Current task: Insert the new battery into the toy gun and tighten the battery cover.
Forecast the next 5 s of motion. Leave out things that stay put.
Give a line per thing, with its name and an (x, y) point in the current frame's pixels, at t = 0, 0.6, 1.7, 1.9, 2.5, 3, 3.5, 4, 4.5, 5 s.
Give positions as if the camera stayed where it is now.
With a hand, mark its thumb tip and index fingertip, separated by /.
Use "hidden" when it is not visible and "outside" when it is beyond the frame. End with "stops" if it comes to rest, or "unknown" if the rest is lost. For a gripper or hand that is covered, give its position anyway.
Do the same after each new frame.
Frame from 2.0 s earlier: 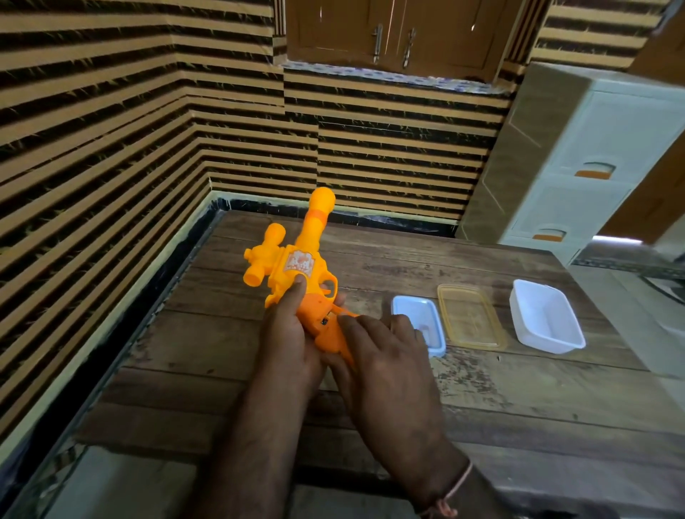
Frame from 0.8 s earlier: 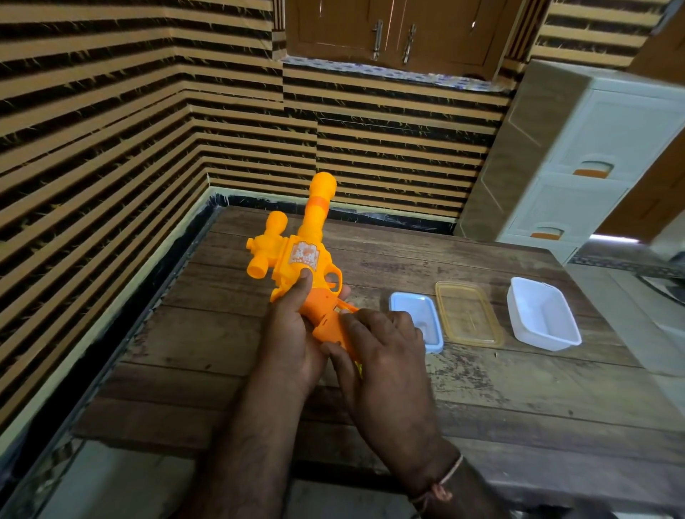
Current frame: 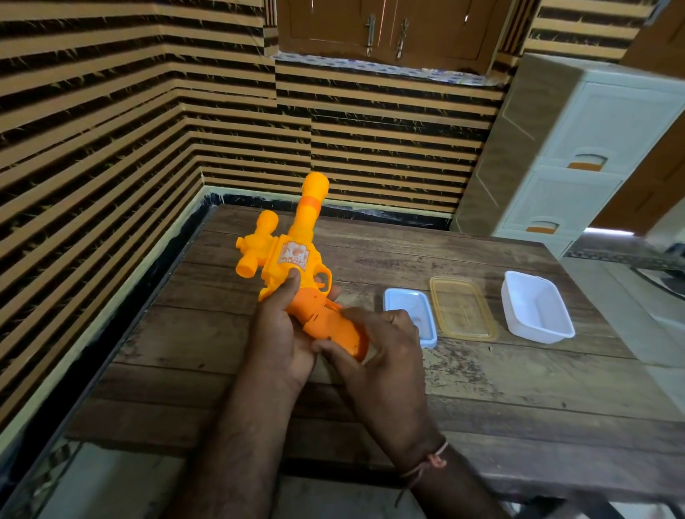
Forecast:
orange and yellow toy gun: (294, 263) (276, 264) (283, 262) (284, 262) (296, 265) (248, 263) (288, 262) (291, 263) (294, 263) (307, 267)
orange battery cover: (334, 329) (322, 332) (322, 335) (322, 336) (339, 326) (300, 316) (336, 318) (337, 322) (341, 326) (336, 321)
left hand: (300, 269)/(314, 265) (287, 266)/(303, 267) (293, 267)/(307, 263) (292, 268)/(307, 264) (302, 272)/(313, 265) (257, 267)/(270, 260) (292, 268)/(309, 259) (295, 269)/(312, 260) (302, 271)/(314, 262) (313, 275)/(332, 269)
right hand: (315, 340)/(339, 306) (311, 349)/(337, 324) (317, 351)/(327, 323) (310, 352)/(326, 324) (333, 335)/(339, 323) (437, 305)/(438, 298) (501, 348)/(493, 341) (495, 344)/(490, 345) (448, 299)/(443, 306) (347, 324)/(345, 332)

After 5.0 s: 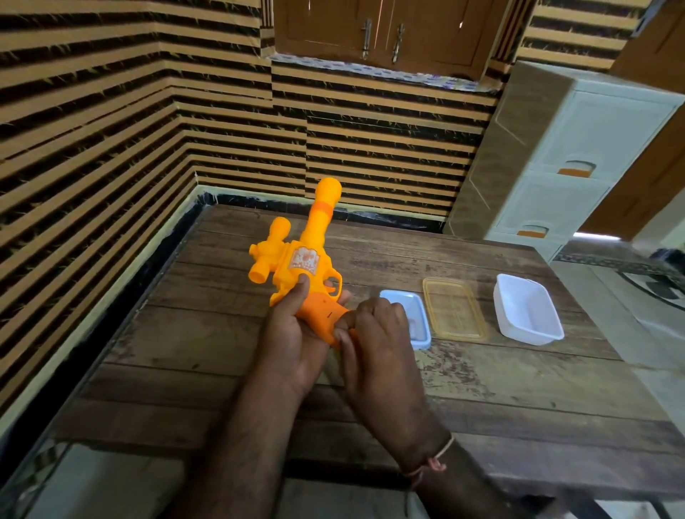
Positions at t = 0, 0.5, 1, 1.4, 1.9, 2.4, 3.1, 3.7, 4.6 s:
orange and yellow toy gun: (303, 268) (291, 268) (258, 264) (260, 264) (280, 264) (279, 264) (293, 266) (295, 261) (275, 255)
orange battery cover: (332, 321) (328, 319) (313, 315) (314, 317) (329, 324) (330, 324) (335, 333) (330, 338) (315, 332)
yellow screwdriver: (351, 370) (351, 370) (351, 370) (353, 359) (387, 305) (375, 308) (375, 320) (360, 325) (353, 345)
small metal screw: hidden hidden (302, 319) (303, 321) (318, 328) (318, 328) hidden hidden hidden
left hand: (309, 275)/(329, 270) (298, 275)/(313, 272) (268, 267)/(278, 263) (268, 268)/(279, 264) (288, 270)/(299, 266) (287, 272)/(295, 269) (299, 276)/(302, 271) (313, 270)/(298, 259) (304, 280)/(291, 261)
right hand: (343, 324)/(341, 333) (337, 343)/(337, 338) (364, 348)/(370, 360) (353, 362)/(359, 365) (371, 310)/(372, 301) (358, 313)/(359, 307) (345, 317)/(377, 325) (357, 298)/(376, 314) (335, 344)/(344, 331)

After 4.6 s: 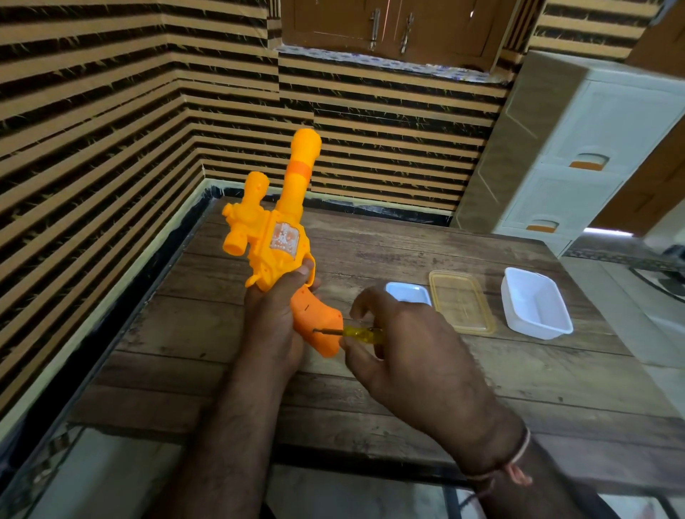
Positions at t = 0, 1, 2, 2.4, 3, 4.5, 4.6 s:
left hand: (310, 271)/(297, 252) (299, 266)/(286, 251) (296, 267)/(286, 248) (297, 268)/(291, 251) (301, 269)/(291, 250) (296, 269)/(290, 251) (294, 268)/(288, 251)
right hand: (341, 334)/(350, 321) (335, 332)/(355, 342) (330, 334)/(348, 334) (333, 328)/(343, 328) (343, 343)/(348, 325) (346, 342)/(348, 326) (339, 331)/(353, 335)

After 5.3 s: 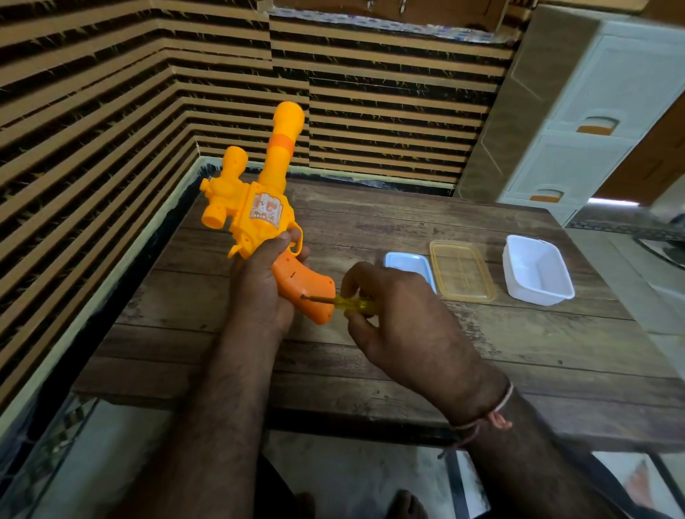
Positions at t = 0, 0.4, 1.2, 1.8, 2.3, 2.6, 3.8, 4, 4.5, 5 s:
right hand: (344, 311)/(342, 291) (347, 308)/(344, 291) (332, 313)/(338, 287) (330, 294)/(351, 302) (336, 308)/(340, 288) (332, 312)/(337, 283) (345, 304)/(349, 294) (342, 307)/(347, 295) (330, 301)/(347, 293) (337, 310)/(345, 289)

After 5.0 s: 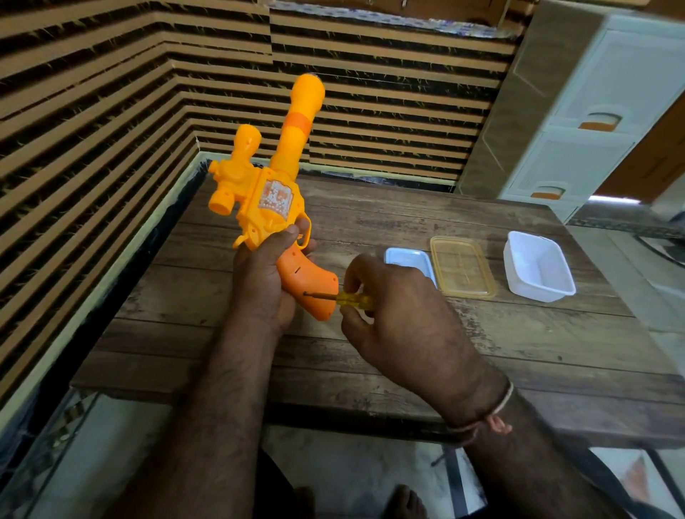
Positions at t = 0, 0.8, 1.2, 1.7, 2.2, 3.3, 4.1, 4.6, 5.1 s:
orange and yellow toy gun: (274, 207) (273, 207) (270, 207) (269, 207) (272, 208) (267, 207) (255, 212) (229, 241) (221, 267)
orange battery cover: (316, 288) (314, 288) (312, 287) (315, 286) (314, 288) (313, 286) (311, 280) (290, 294) (280, 309)
yellow screwdriver: (352, 301) (350, 301) (348, 295) (352, 300) (349, 297) (349, 298) (376, 255) (312, 285) (300, 300)
left hand: (297, 231)/(290, 211) (296, 232)/(287, 210) (294, 232)/(287, 212) (294, 230)/(285, 210) (296, 231)/(287, 211) (294, 229)/(285, 212) (281, 228)/(275, 215) (253, 240)/(261, 245) (212, 283)/(214, 287)
right hand: (337, 305)/(345, 284) (335, 305)/(345, 292) (334, 298)/(348, 294) (333, 305)/(340, 278) (335, 299)/(351, 294) (330, 294)/(354, 298) (336, 275)/(362, 263) (278, 317)/(291, 287) (266, 340)/(285, 295)

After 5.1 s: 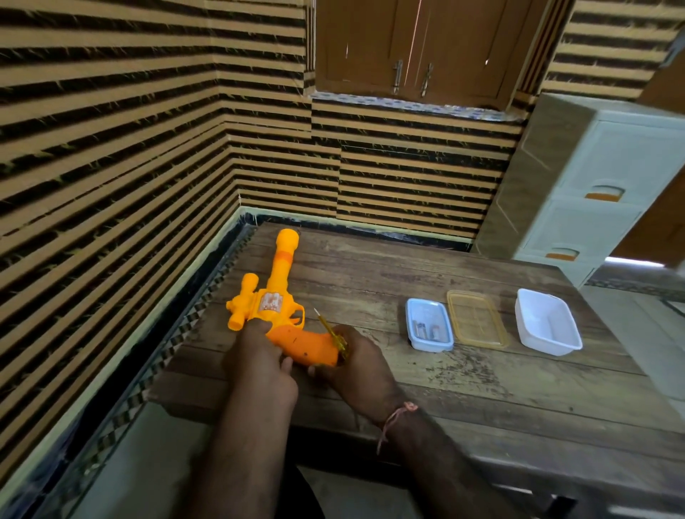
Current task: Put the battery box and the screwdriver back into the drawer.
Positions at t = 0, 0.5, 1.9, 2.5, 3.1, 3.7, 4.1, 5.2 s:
yellow screwdriver: (335, 338) (374, 301) hidden hidden hidden hidden hidden hidden
white plastic container: (548, 322) (548, 322) (549, 301) (392, 300) (378, 292) (391, 301) (400, 300) (404, 322)
translucent yellow lid: (477, 320) (477, 320) (477, 320) (477, 320) (484, 291) (402, 301) (399, 297) (399, 319)
left hand: (267, 319)/(266, 323) (358, 279)/(353, 259) (431, 302)/(435, 282) (364, 280)/(394, 282) (352, 273)/(383, 273) (370, 280)/(396, 277) (377, 280)/(406, 278) (380, 279)/(396, 308)
right hand: (306, 371)/(323, 333) (377, 328)/(372, 297) (542, 332)/(532, 327) (416, 337)/(404, 312) (480, 314)/(482, 313) (452, 301)/(431, 311) (444, 299)/(425, 319) (431, 294)/(414, 324)

